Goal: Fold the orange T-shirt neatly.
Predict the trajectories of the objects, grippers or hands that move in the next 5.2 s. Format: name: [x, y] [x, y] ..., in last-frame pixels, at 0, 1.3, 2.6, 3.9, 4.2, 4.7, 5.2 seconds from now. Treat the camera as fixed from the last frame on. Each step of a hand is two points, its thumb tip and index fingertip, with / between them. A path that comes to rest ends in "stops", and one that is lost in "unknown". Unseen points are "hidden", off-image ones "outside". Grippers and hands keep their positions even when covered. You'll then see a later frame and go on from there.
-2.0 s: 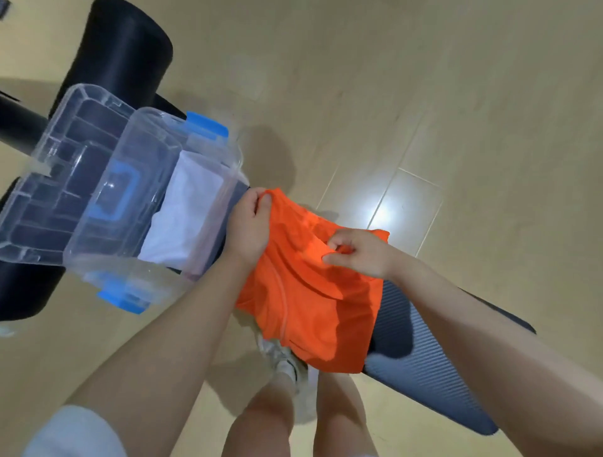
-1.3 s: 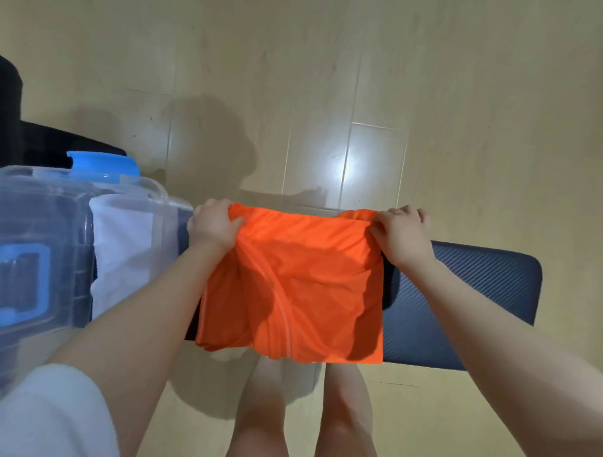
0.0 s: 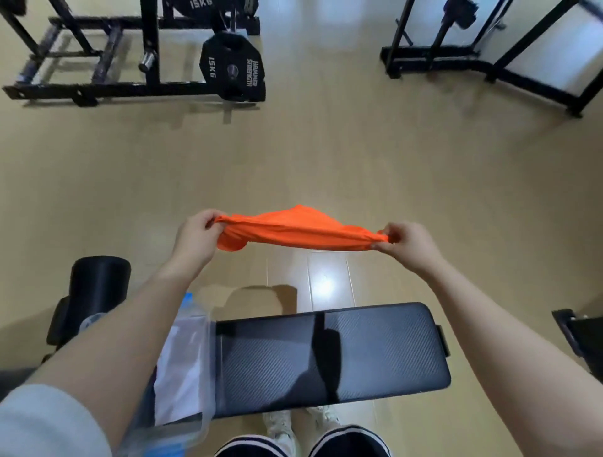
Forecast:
orange T-shirt: [300, 230] [320, 304] [305, 368] [301, 353] [302, 354] [304, 345] [299, 334]
left hand: [221, 220]/[231, 221] [254, 317]/[261, 317] [259, 378]/[261, 362] [280, 337]/[271, 318] [275, 306]/[262, 314] [273, 299]/[273, 301] [267, 302]/[267, 298]
right hand: [372, 247]/[379, 245] [390, 313]/[385, 293] [344, 370]/[343, 372] [305, 329]/[305, 311] [336, 298]/[345, 304] [336, 295]/[337, 286] [350, 294]/[343, 291]

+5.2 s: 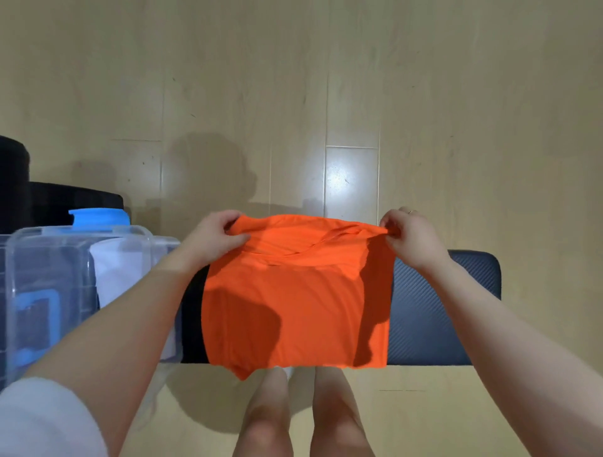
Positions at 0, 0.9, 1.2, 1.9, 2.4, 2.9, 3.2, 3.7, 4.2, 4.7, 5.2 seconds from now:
orange T-shirt: [300, 292] [300, 311] [304, 301] [301, 300] [300, 308] [301, 310] [302, 310] [303, 301] [303, 319] [306, 345] [302, 306]
left hand: [253, 237]/[253, 232] [241, 250]/[235, 248] [234, 234]/[228, 233] [263, 272]/[260, 259] [272, 292]/[263, 270] [265, 304]/[243, 270] [249, 345]/[213, 324] [260, 362]/[253, 350] [261, 373]/[262, 367] [240, 374]/[239, 386] [244, 319]/[237, 297]
right hand: [391, 237]/[379, 231] [389, 257]/[383, 253] [391, 236]/[382, 231] [347, 281]/[352, 253] [339, 301]/[354, 266] [365, 326]/[386, 293] [389, 347]/[394, 344] [359, 370]/[365, 357] [370, 391]/[368, 384] [389, 381]/[406, 375] [381, 329]/[379, 318]

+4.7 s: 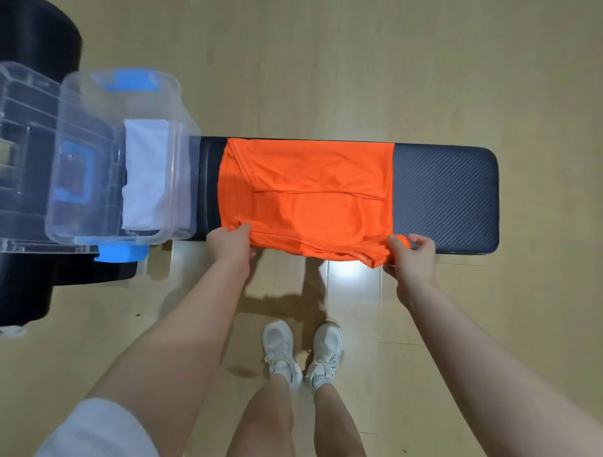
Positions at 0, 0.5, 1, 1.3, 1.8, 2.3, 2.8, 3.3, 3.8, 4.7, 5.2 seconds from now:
orange T-shirt: [309, 198] [307, 187] [304, 190] [304, 189] [303, 189] [297, 188] [309, 190] [332, 181] [338, 190] stops
left hand: [248, 226]/[246, 233] [253, 195]/[248, 180] [248, 202]/[236, 189] [288, 230]/[288, 201] [288, 222]/[285, 188] [253, 206]/[225, 181] [260, 186]/[235, 172] [331, 195]/[310, 157] [328, 227]/[308, 191] [337, 244]/[329, 195] [376, 269]/[385, 242]
right hand: [387, 236]/[403, 235] [381, 205]/[380, 203] [386, 195]/[388, 203] [385, 221]/[402, 211] [322, 220]/[329, 193] [288, 208]/[301, 180] [269, 193]/[279, 168] [329, 153]/[331, 157] [349, 160]/[362, 151] [371, 164]/[374, 142] [380, 159]/[385, 156]

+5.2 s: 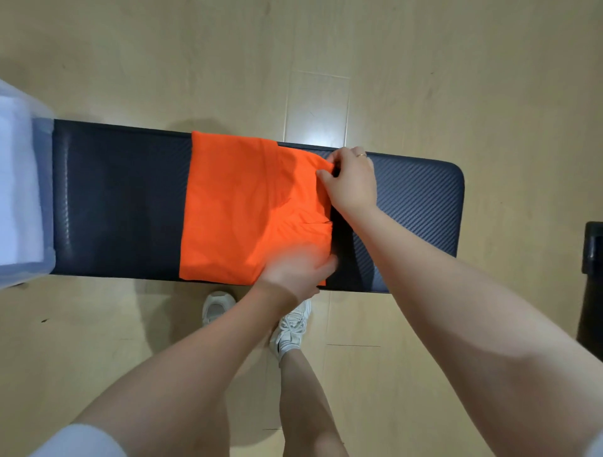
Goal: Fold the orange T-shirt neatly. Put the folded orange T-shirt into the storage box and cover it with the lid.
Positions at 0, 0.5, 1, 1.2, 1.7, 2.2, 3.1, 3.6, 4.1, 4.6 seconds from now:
orange T-shirt: [259, 209] [242, 208] [234, 209] [236, 208] [239, 209] [235, 207] [131, 238] outside [32, 169] outside
left hand: [307, 311]/[321, 276] [253, 261]/[252, 239] [187, 236]/[176, 258] [184, 223]/[179, 247] [225, 255]/[205, 208] [201, 215]/[159, 182] outside outside outside outside
right hand: [321, 170]/[328, 164] [277, 145]/[283, 139] [212, 151]/[217, 128] [218, 193]/[221, 159] [215, 190]/[215, 155] [216, 222]/[227, 186] [11, 259]/[56, 175] outside outside outside

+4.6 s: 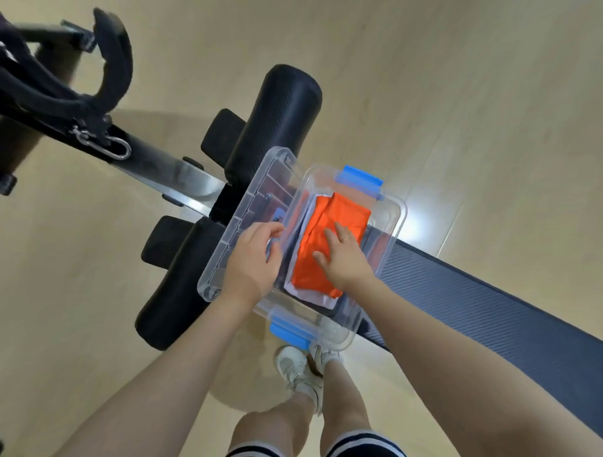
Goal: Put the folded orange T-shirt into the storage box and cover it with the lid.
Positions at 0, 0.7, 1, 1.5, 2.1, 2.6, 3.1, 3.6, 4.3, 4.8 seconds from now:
clear plastic lid with blue handle: [254, 226] [267, 223] [287, 207] [321, 251] [323, 256] [328, 256] [329, 260] [329, 263] [331, 249] [336, 236]
left hand: [274, 240]/[281, 226] [247, 205]/[247, 198] [271, 190]/[264, 176] [302, 249]/[318, 207] [286, 233]/[288, 215] [306, 237]/[330, 195] [303, 260]/[330, 204] [303, 260]/[329, 205] [282, 306]/[286, 299] [246, 333]/[280, 304]
right hand: [314, 249]/[327, 224] [304, 216]/[296, 234] [299, 169]/[279, 172] [377, 244]/[409, 235] [388, 236]/[388, 238] [388, 235]/[391, 229] [358, 184]/[372, 160] [356, 179]/[362, 165] [300, 324]/[322, 308] [323, 336]/[317, 302]

